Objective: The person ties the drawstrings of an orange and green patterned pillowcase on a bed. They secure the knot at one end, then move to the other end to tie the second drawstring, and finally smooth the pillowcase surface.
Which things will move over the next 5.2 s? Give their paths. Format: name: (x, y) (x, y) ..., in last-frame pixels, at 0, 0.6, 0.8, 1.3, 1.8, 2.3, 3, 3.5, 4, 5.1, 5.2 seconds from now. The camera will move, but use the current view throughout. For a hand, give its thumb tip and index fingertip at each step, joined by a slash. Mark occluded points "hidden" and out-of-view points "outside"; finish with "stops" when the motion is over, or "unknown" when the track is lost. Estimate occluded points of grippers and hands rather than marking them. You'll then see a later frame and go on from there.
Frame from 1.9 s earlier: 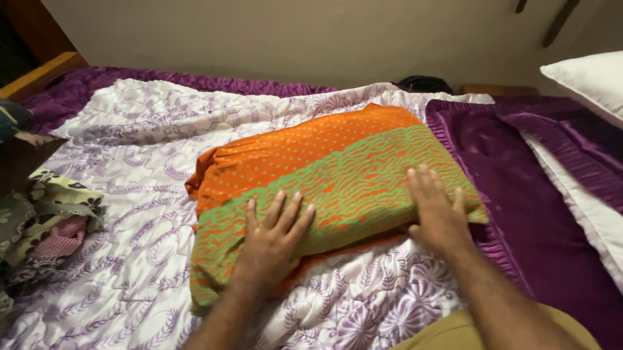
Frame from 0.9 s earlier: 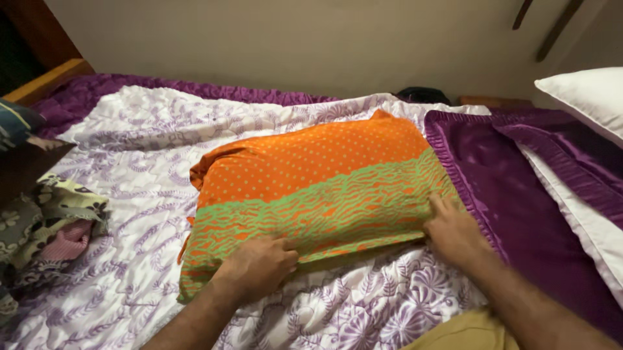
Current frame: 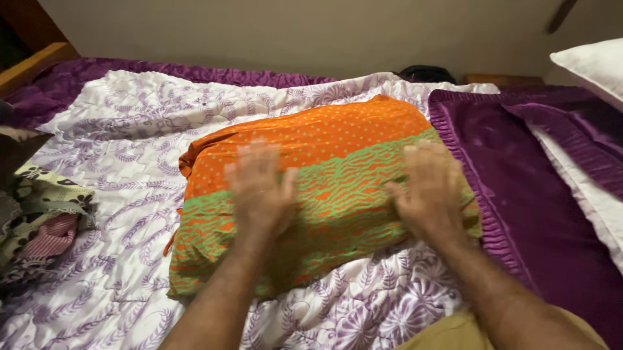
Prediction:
left hand: (295, 172)/(270, 145) (312, 178)/(284, 144) (277, 173)/(248, 144) (212, 175)/(191, 180) (312, 225)/(332, 187) (233, 240)/(256, 198) (255, 237)/(272, 197) (201, 242)/(214, 194) (196, 210)/(164, 195) (211, 212)/(177, 212) (204, 218)/(191, 226)
right hand: (388, 189)/(411, 150) (423, 168)/(453, 151) (442, 166)/(458, 172) (450, 163)/(458, 180) (382, 236)/(370, 160) (442, 249)/(450, 168) (380, 205)/(369, 171) (426, 241)/(433, 162) (437, 204)/(464, 176) (409, 181)/(451, 167) (412, 186)/(452, 175)

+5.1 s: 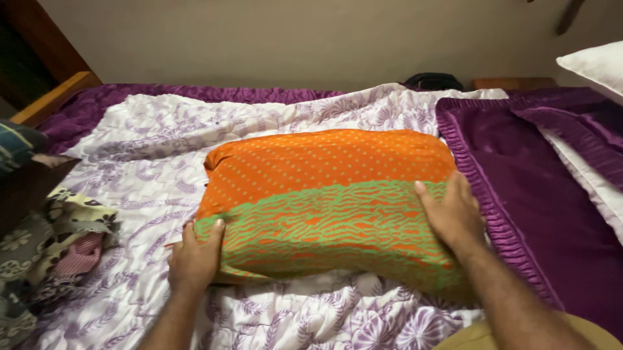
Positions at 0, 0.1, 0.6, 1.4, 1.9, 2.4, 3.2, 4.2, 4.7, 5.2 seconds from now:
orange and green patterned pillow: (333, 206) (331, 208) (336, 229) (317, 240) (324, 226) (319, 232) (343, 230) (327, 210) (322, 223) (327, 226)
left hand: (224, 225)/(193, 226) (218, 232)/(206, 240) (213, 221)/(193, 231) (309, 193)/(290, 168) (222, 192)/(208, 193) (309, 166)/(288, 164) (242, 167)/(232, 185) (193, 276)/(194, 253) (245, 213)/(205, 204) (238, 216)/(218, 203)
right hand: (415, 189)/(456, 173) (418, 194)/(458, 181) (438, 188)/(455, 179) (306, 193)/(318, 161) (385, 158)/(407, 145) (339, 166)/(359, 153) (416, 160)/(422, 174) (491, 257)/(472, 235) (351, 220)/(369, 169) (393, 193)/(425, 164)

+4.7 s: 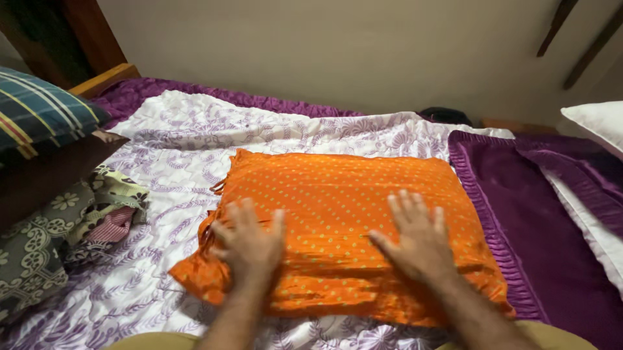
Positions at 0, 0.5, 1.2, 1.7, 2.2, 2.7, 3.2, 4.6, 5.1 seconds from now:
orange and green patterned pillow: (346, 233) (349, 237) (335, 243) (337, 231) (344, 232) (344, 237) (344, 244) (171, 153) outside
left hand: (278, 215)/(243, 203) (272, 217)/(255, 203) (331, 186)/(314, 168) (294, 163)/(274, 158) (241, 210)/(239, 217) (256, 218)/(235, 208) (241, 224)/(222, 221) outside outside
right hand: (372, 234)/(392, 192) (411, 216)/(442, 195) (442, 213)/(465, 196) (426, 180)/(438, 172) (439, 195)/(457, 186) (439, 215)/(468, 202) (439, 224)/(470, 210) (277, 49)/(274, 49) outside

